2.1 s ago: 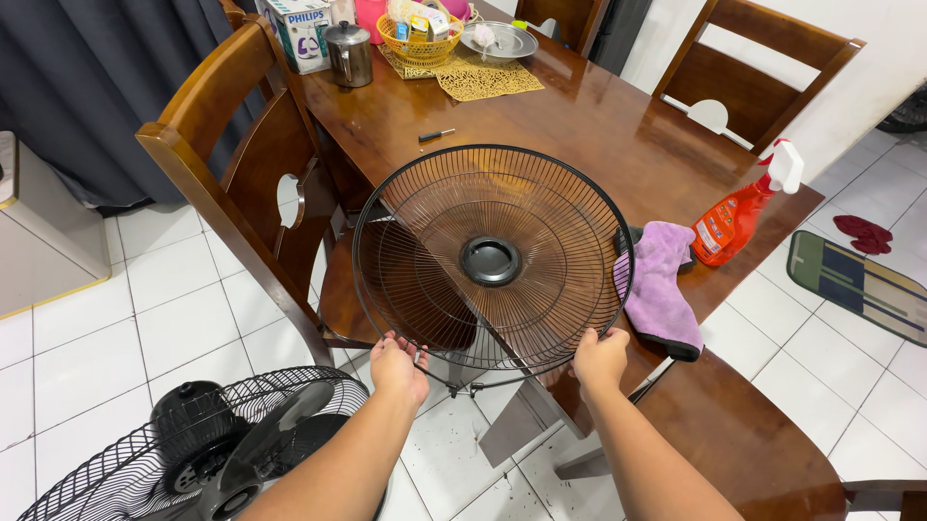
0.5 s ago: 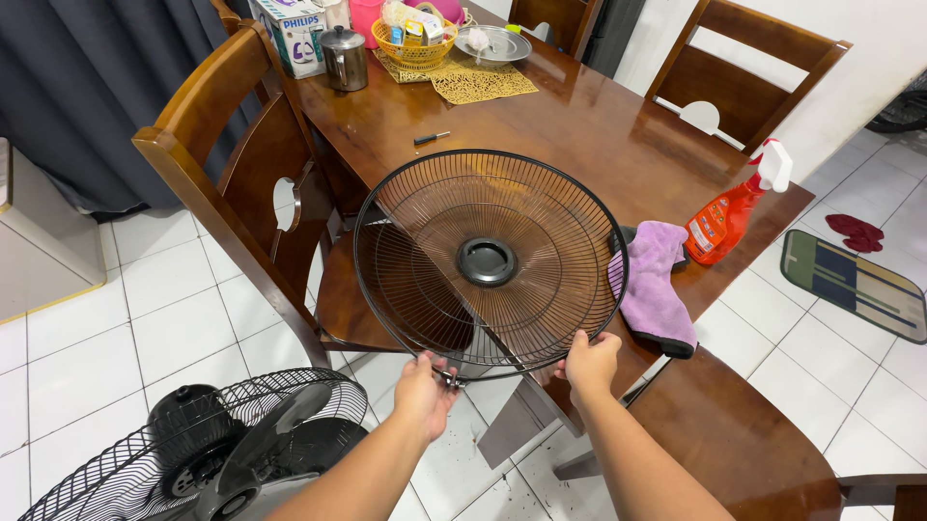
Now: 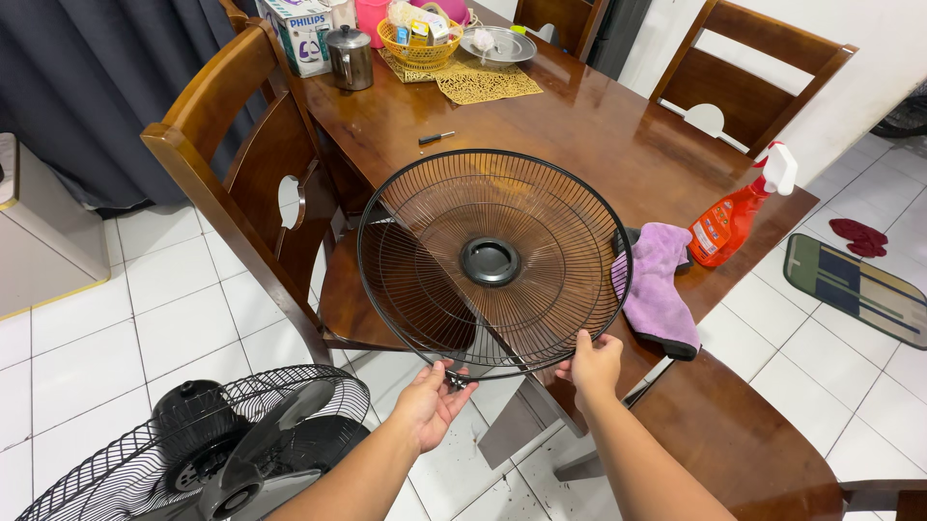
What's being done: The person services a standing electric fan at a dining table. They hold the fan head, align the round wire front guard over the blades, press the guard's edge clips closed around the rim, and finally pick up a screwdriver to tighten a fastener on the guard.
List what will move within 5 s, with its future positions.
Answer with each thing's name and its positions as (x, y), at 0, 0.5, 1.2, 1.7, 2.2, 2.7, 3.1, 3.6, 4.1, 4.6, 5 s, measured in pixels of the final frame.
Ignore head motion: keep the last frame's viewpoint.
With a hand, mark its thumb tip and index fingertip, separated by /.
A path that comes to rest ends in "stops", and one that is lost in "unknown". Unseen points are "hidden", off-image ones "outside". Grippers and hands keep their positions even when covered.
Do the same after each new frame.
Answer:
round black wire fan guard: (490, 262) (490, 262) (490, 262) (490, 262) (490, 262) (475, 285) stops
thin black fan guard rim ring: (494, 265) (495, 265) (497, 265) (499, 265) (490, 296) (450, 306) (448, 299) (470, 290) (474, 293) stops
left hand: (436, 362)/(451, 364) (439, 364)/(454, 365) (451, 367)/(460, 368) (446, 361)/(449, 357) (391, 351)/(389, 337) (314, 330)/(315, 314) (319, 316)/(323, 299) (316, 323)/(316, 306) (316, 325)/(316, 311) (326, 331)/(332, 316) (333, 332)/(339, 318)
right hand: (584, 331)/(596, 337) (485, 394)/(482, 384) (473, 412)/(470, 389) (480, 381)/(476, 365) (593, 251)/(597, 239) (587, 232)/(577, 244) (574, 228)/(554, 255) (582, 218)/(574, 228) (585, 218)/(585, 223) stops

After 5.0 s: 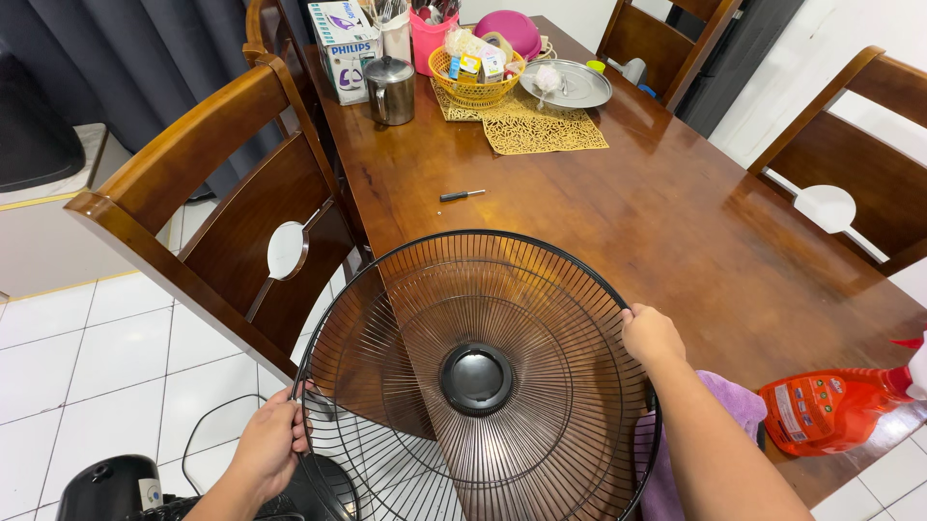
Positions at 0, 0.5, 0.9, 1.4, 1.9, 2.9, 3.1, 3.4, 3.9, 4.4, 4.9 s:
left hand: (299, 407)/(314, 387) (300, 408)/(313, 385) (289, 408)/(297, 384) (283, 387)/(298, 391) (285, 381)/(297, 390) (296, 381)/(307, 388) (298, 380)/(309, 387) (303, 376)/(314, 381) (306, 375)/(315, 379) (303, 374)/(311, 378) (297, 366)/(307, 371)
right hand: (627, 310)/(630, 319) (622, 312)/(629, 319) (618, 322)/(614, 301) (616, 331)/(608, 304) (630, 351)/(623, 320) (627, 328)/(626, 324) (635, 342)/(634, 328) (650, 350)/(645, 339) (638, 347)/(643, 319) (610, 310)/(628, 310) (588, 299)/(598, 293)

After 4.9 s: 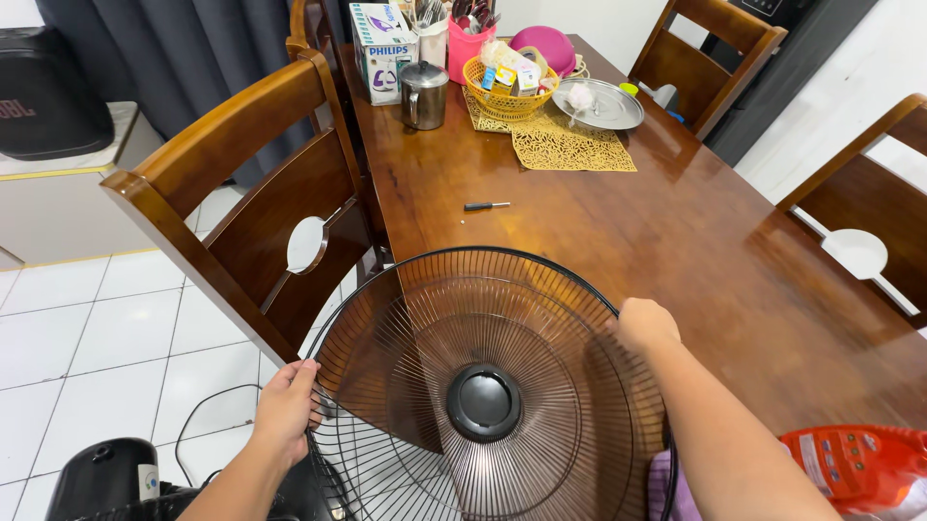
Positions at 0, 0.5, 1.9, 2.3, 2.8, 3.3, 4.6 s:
left hand: (310, 363)/(319, 369) (300, 348)/(310, 369) (286, 356)/(305, 365) (288, 355)/(307, 366) (292, 350)/(310, 361) stops
right hand: (607, 323)/(617, 318) (610, 330)/(609, 308) (604, 325)/(600, 303) (606, 328)/(604, 307) (603, 329)/(600, 307) stops

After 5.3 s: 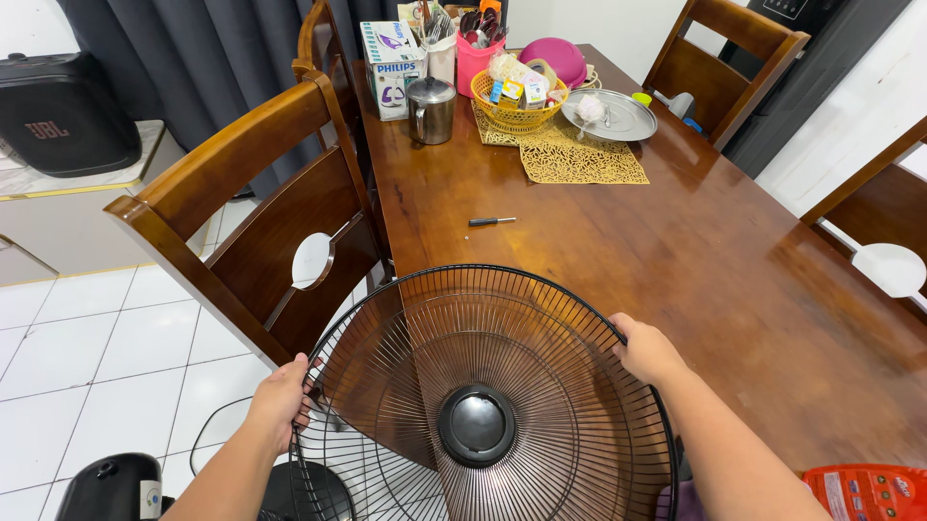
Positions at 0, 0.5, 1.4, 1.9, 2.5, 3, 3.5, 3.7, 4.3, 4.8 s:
left hand: (300, 355)/(310, 379) (297, 349)/(317, 359) (298, 357)/(315, 369) stops

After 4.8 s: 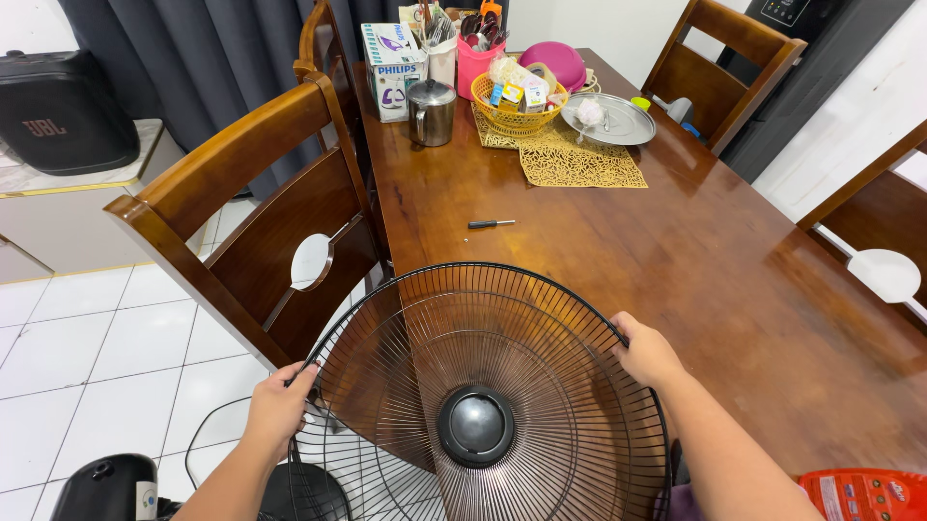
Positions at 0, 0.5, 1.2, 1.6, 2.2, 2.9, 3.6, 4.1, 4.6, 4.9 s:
round black wire fan guard: (475, 427) (476, 429) (473, 430) (471, 427) (479, 412) (474, 387) (488, 385) stops
thin black fan guard rim ring: (479, 428) (481, 431) (476, 431) (470, 430) (484, 413) (477, 396) (496, 391) stops
left hand: (312, 367)/(318, 367) (310, 374)/(312, 361) (308, 384)/(307, 367) (306, 383)/(307, 371) (311, 367)/(321, 366) (325, 307)/(325, 307) (335, 313)/(343, 316) (329, 326)/(339, 333) (327, 334)/(336, 340) (327, 336)/(336, 341)
right hand: (614, 350)/(615, 331) (614, 351)/(615, 331) (635, 376)/(622, 345) (649, 417)/(651, 383) (661, 389)/(661, 387) (637, 411)/(632, 393) (657, 402)/(644, 377) (660, 387)/(645, 361) (659, 383)/(641, 361) (659, 381)/(653, 366)

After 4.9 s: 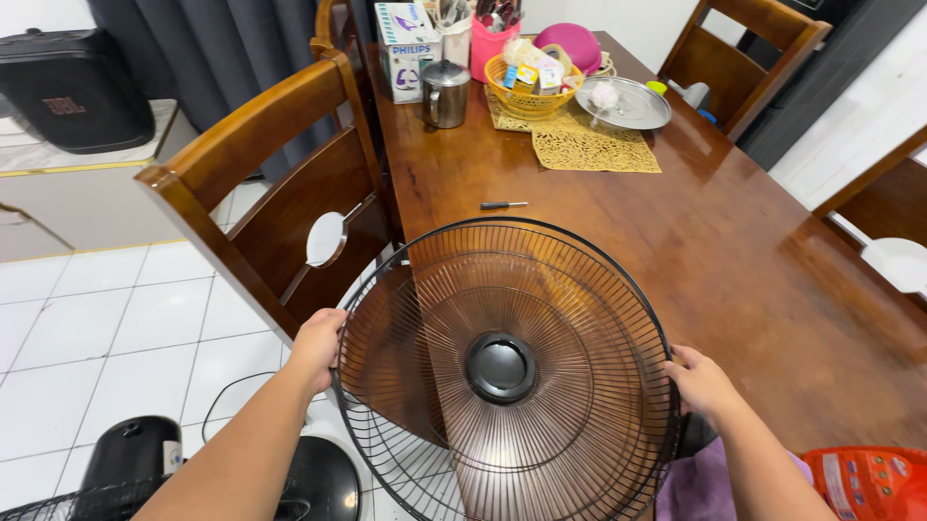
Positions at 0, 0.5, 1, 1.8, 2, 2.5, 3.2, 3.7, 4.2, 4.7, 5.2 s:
thin black fan guard rim ring: (505, 375) (509, 378) (509, 377) (502, 370) (498, 371) (487, 372) (479, 366) (491, 369) (499, 366) (493, 355) (495, 359)
tiny silver nut: (478, 223) (478, 223) (478, 223) (478, 223) (478, 223) (478, 223) hidden hidden (381, 261) (347, 310) (357, 303)
left hand: (341, 314)/(349, 319) (342, 324)/(357, 325) (367, 365)/(375, 341) (359, 356)/(357, 346) (360, 360)/(358, 351) (349, 385)/(346, 375) (339, 391)/(338, 384) (335, 379)/(334, 372) (342, 354)/(339, 343) (356, 333)/(352, 322) (364, 323)/(362, 313)
right hand: (667, 365)/(661, 351) (506, 289)/(504, 281) (373, 341)/(366, 334) (376, 340)/(370, 331) (372, 346)/(367, 336) (503, 214)/(503, 210) (495, 243)/(502, 234) (489, 232)/(492, 231) (392, 263)/(392, 261) (360, 314)/(359, 309) (373, 306)/(367, 305)

